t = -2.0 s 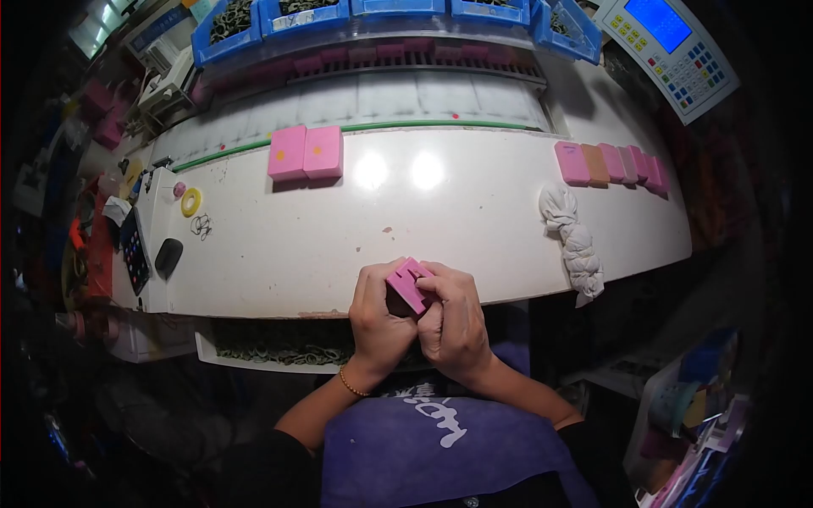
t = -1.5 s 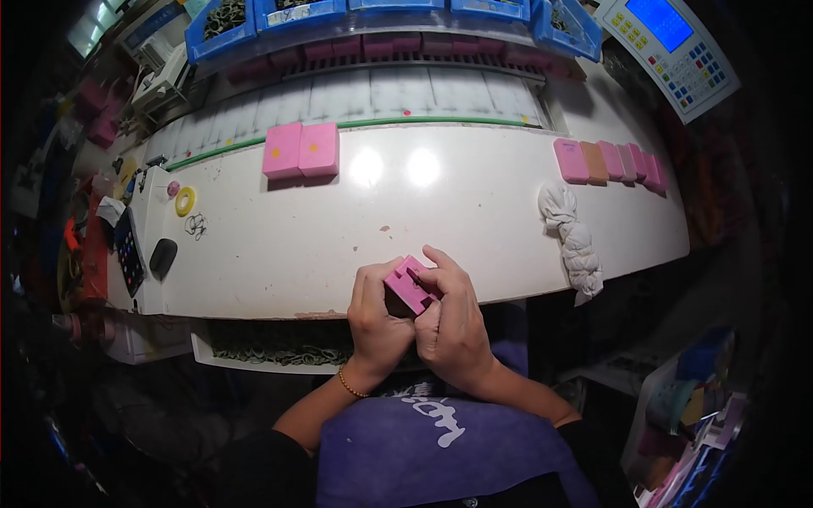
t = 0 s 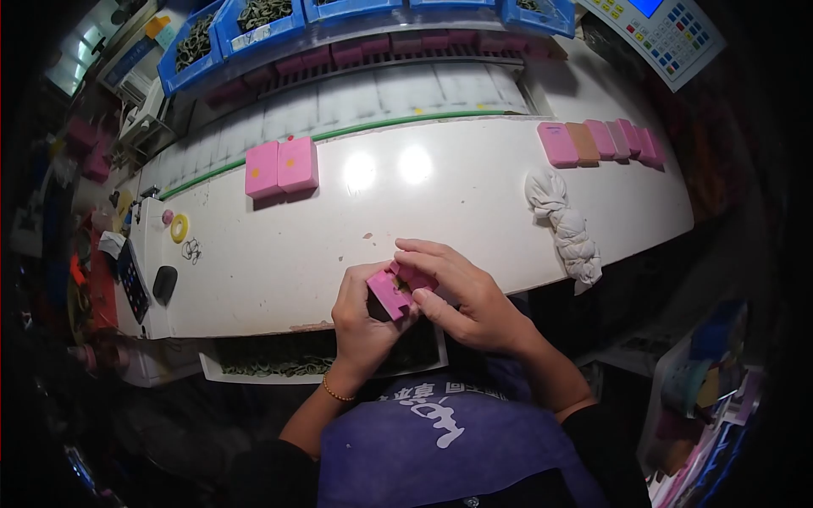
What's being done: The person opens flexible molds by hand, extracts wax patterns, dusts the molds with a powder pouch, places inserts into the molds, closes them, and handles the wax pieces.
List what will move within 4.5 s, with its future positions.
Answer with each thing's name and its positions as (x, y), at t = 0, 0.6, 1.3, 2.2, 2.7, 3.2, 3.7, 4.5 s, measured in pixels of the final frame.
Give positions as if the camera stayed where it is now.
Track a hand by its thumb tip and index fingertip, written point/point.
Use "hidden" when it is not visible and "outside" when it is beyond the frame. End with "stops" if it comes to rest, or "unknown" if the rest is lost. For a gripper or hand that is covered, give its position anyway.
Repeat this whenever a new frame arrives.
pink rubber mold: (396, 288) (389, 237) (349, 245) (386, 273) (380, 277) (394, 270) (392, 267) (402, 251)
white cloth powder pouch: (567, 229) (567, 229) (567, 229) (567, 229) (567, 229) (567, 229) (567, 229) (545, 205)
green wax ring: hidden hidden hidden (396, 269) (397, 270) (440, 181) (431, 181) (431, 181)
left hand: (417, 301)/(390, 266) (379, 235)/(401, 230) (378, 268)/(350, 234) (388, 290)/(370, 255) (373, 292)/(361, 257) (392, 278)/(377, 256) (398, 261)/(375, 265) (427, 312)/(380, 199)
right hand: (422, 297)/(401, 256) (440, 256)/(414, 199) (393, 357)/(381, 327) (414, 248)/(394, 233) (416, 294)/(388, 245) (418, 228)/(423, 177) (404, 295)/(391, 237) (536, 209)/(538, 167)

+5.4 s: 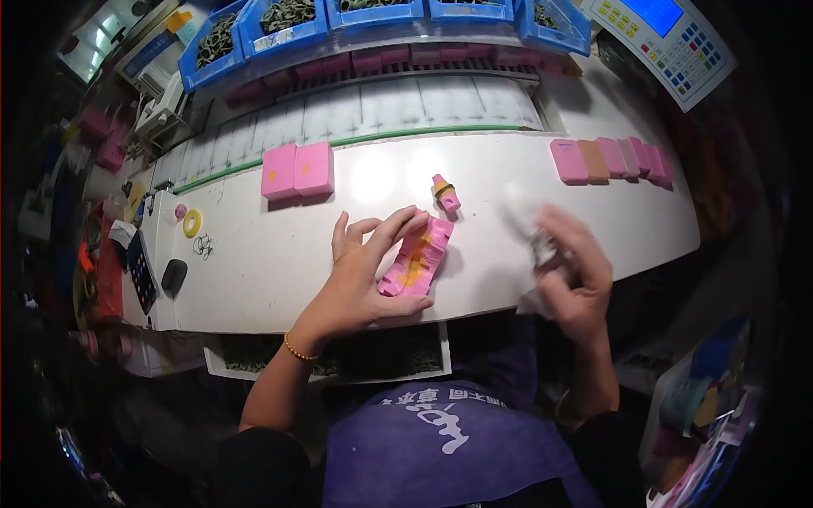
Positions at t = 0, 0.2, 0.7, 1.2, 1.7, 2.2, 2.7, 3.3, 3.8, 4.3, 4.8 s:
pink rubber mold: (417, 258) (420, 258) (426, 269) (438, 265) (427, 259) (431, 256) (412, 285) (403, 286) (361, 246) (338, 231) (339, 232)
white cloth powder pouch: (539, 244) (551, 227) (560, 237) stops
green wax ring: (445, 192) (445, 192) (445, 192) (445, 192) (445, 192) (445, 192) (445, 192) (445, 192) (445, 192) (449, 197) (442, 272)
pink and yellow insert half, tapered: (440, 183) (440, 183) (440, 183) (440, 183) (440, 183) (440, 183) (440, 183) (440, 183) (440, 183) (450, 185) (451, 261)
pink and yellow insert half, with hole: (450, 202) (450, 202) (450, 202) (450, 202) (450, 202) (450, 202) (450, 202) (450, 202) (450, 202) (448, 207) (434, 279)
left hand: (426, 310)/(410, 211) (430, 302)/(419, 213) (402, 288)/(392, 265) (410, 296)/(394, 287) (390, 293)/(395, 263) (402, 295)/(402, 274) (376, 257)/(380, 270) (358, 238)/(373, 256) (361, 237)/(352, 234) (349, 237)/(337, 199) (428, 272)/(430, 253)
right hand: (535, 273)/(525, 229) (515, 244)/(513, 211) (449, 271)/(443, 239) (466, 305)/(461, 291) (467, 288)/(454, 261) (473, 287)/(459, 260) (441, 308)/(422, 299) (440, 309)/(418, 300) (435, 274)/(433, 255) (442, 224)/(446, 161) (459, 283)/(451, 241)

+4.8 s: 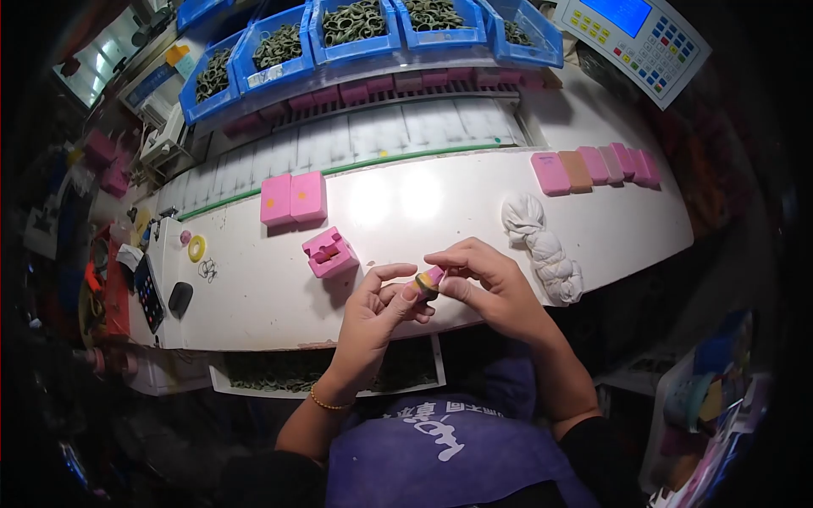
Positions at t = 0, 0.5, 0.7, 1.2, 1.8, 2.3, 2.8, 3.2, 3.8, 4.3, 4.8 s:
white cloth powder pouch: (542, 248) (542, 248) (542, 248) (542, 248) (542, 248) (542, 248) (542, 248) (542, 248) (542, 248) (542, 248) (428, 294)
green wax ring: (426, 286) (441, 293) (436, 290) (435, 284) (454, 262) (449, 240) stops
pink and yellow insert half, tapered: (432, 276) (445, 277) (458, 242) (468, 233) (468, 233) (465, 238) (432, 293) (440, 298) (418, 286) (405, 279) (417, 281)
pink and yellow insert half, with hole: (418, 293) (435, 304) (431, 304) (440, 319) (451, 337) (414, 297) (414, 299) (421, 304) (420, 311) (412, 301) (419, 305)
left hand: (411, 287)/(415, 269) (433, 295)/(441, 310) (423, 290)/(438, 309) (425, 277)/(445, 299) (454, 339)/(457, 346) (418, 310)/(407, 303) (425, 311)/(416, 289) (425, 313)/(423, 286) (437, 327)/(420, 272) (431, 311)/(404, 267) (434, 302)/(410, 268)
right hand: (439, 295)/(431, 257) (448, 269)/(439, 269) (459, 237)/(456, 229) (445, 301)/(434, 266) (456, 282)/(447, 253) (465, 240)/(467, 227) (446, 300)/(433, 278) (448, 302)/(441, 263) (435, 310)/(425, 268) (492, 245)/(495, 218) (461, 332)/(432, 305)

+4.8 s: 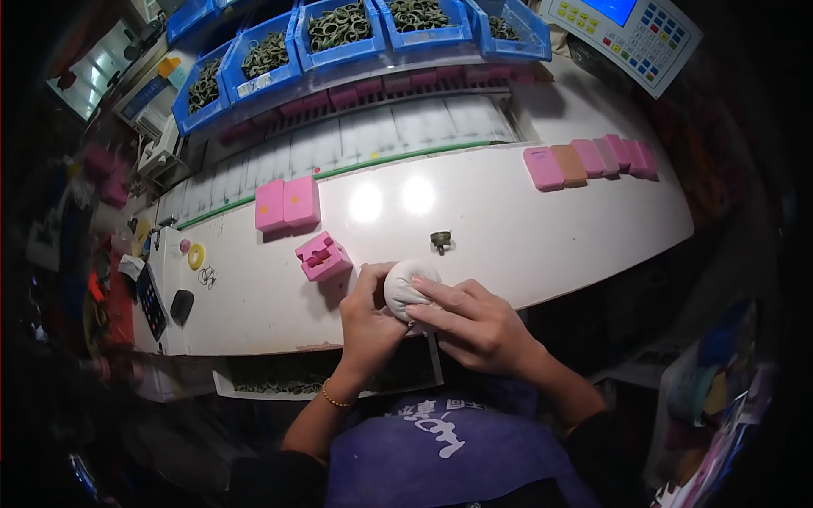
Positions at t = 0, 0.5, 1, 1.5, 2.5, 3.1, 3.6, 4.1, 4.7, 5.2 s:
pink rubber mold: (324, 257) (324, 257) (324, 257) (339, 278) (333, 301) (374, 346) (345, 298) (306, 132) (200, 166) (200, 166)
white cloth powder pouch: (419, 295) (473, 354) (520, 253) stops
green wax ring: (441, 240) (441, 240) (441, 240) (441, 240) (441, 240) (441, 240) (437, 240) (442, 254) (429, 283) (426, 292)
pink and yellow insert half, tapered: (405, 282) (417, 284) (429, 292) (361, 273) (352, 290) hidden hidden hidden hidden hidden
pink and yellow insert half, with hole: (410, 306) (417, 309) (426, 312) (371, 296) (358, 309) hidden hidden hidden hidden hidden
left hand: (426, 302)/(401, 269) (431, 333)/(418, 265) (439, 330)/(431, 274) (343, 281)/(336, 261) (361, 314)/(362, 286) (369, 367)/(409, 332) (371, 316)/(348, 286) (328, 137)/(293, 134) (437, 306)/(445, 272) (426, 303)/(425, 269)
right hand: (453, 332)/(421, 305) (478, 336)/(440, 315) (441, 328)/(438, 273) (364, 320)/(364, 259) (373, 320)/(357, 274) (388, 371)/(372, 327) (430, 284)/(428, 240) (443, 265)/(448, 255) (434, 301)/(435, 291) (443, 325)/(427, 294)

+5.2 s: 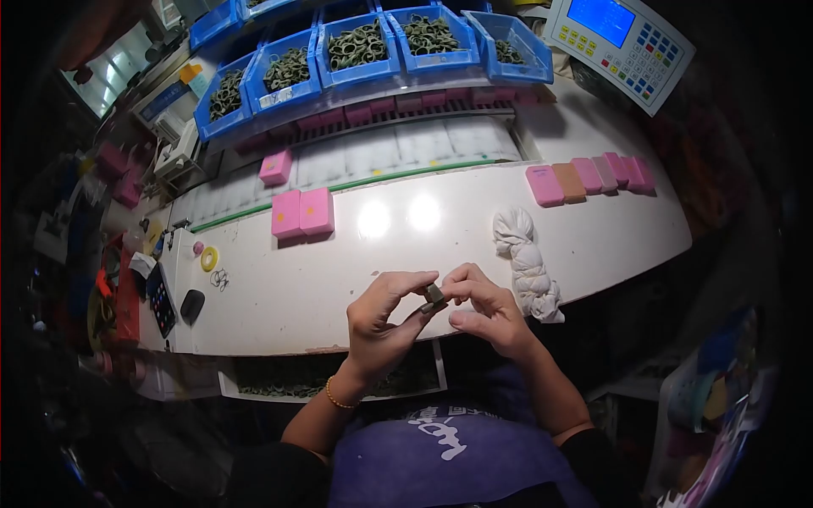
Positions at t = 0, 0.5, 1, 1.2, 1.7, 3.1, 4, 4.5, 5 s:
pink rubber mold: (316, 211) (316, 211) (316, 211) (316, 211) (316, 211) (325, 208) (392, 306) stops
green wax ring: (433, 297) (441, 290) (435, 283) (418, 270) hidden hidden hidden hidden hidden
left hand: (434, 305)/(434, 273) (442, 307)/(437, 272) (441, 298)/(429, 269) (423, 280)/(417, 260) (453, 106)/(446, 111) (338, 210)/(313, 185) (404, 326)/(385, 289) (408, 321)/(391, 288) (416, 323)/(392, 290)
right hand: (449, 326)/(435, 297) (460, 285)/(437, 295) (455, 279)/(432, 289) (455, 278)/(454, 288) (460, 262)/(465, 262) (355, 312)/(358, 267) (401, 330)/(399, 280) (407, 329)/(399, 286) (405, 322)/(404, 283)

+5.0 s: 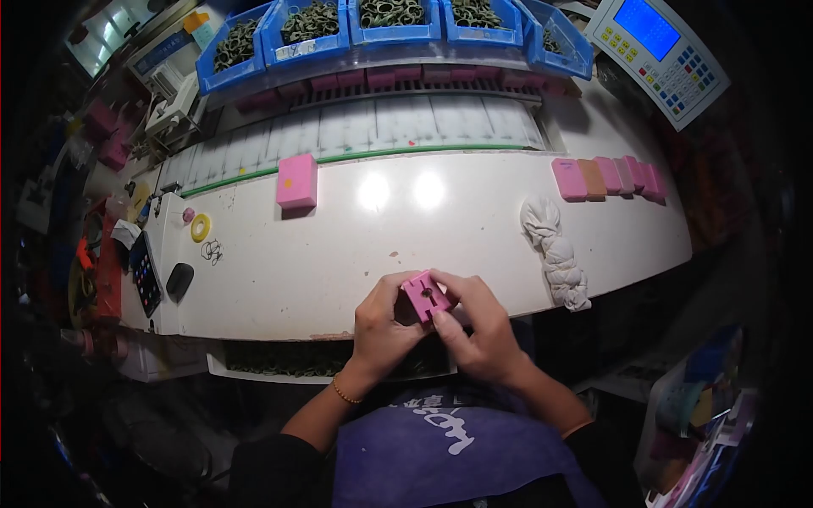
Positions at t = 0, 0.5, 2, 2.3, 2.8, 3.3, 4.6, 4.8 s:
pink rubber mold: (426, 296) (427, 297) (424, 295) (426, 296) (422, 289) (436, 278) (423, 273) (434, 282)
white cloth powder pouch: (554, 251) (554, 251) (554, 251) (554, 251) (554, 251) (554, 251) (453, 309) (538, 269)
pink insert with green wax ring: hidden hidden (429, 293) (444, 288) (485, 238) (485, 206) stops
left hand: (439, 312)/(418, 275) (438, 312)/(420, 277) (430, 309)/(416, 276) (415, 308)/(411, 271) (419, 292)/(415, 266) (428, 272)/(430, 253) (436, 329)/(398, 232) (441, 327)/(404, 232)
right hand: (436, 314)/(438, 271) (434, 261)/(416, 248) (440, 293)/(433, 247) (438, 322)/(435, 263) (466, 270)/(476, 222) (446, 320)/(447, 274) (489, 340)/(461, 321) (547, 298)/(534, 267)

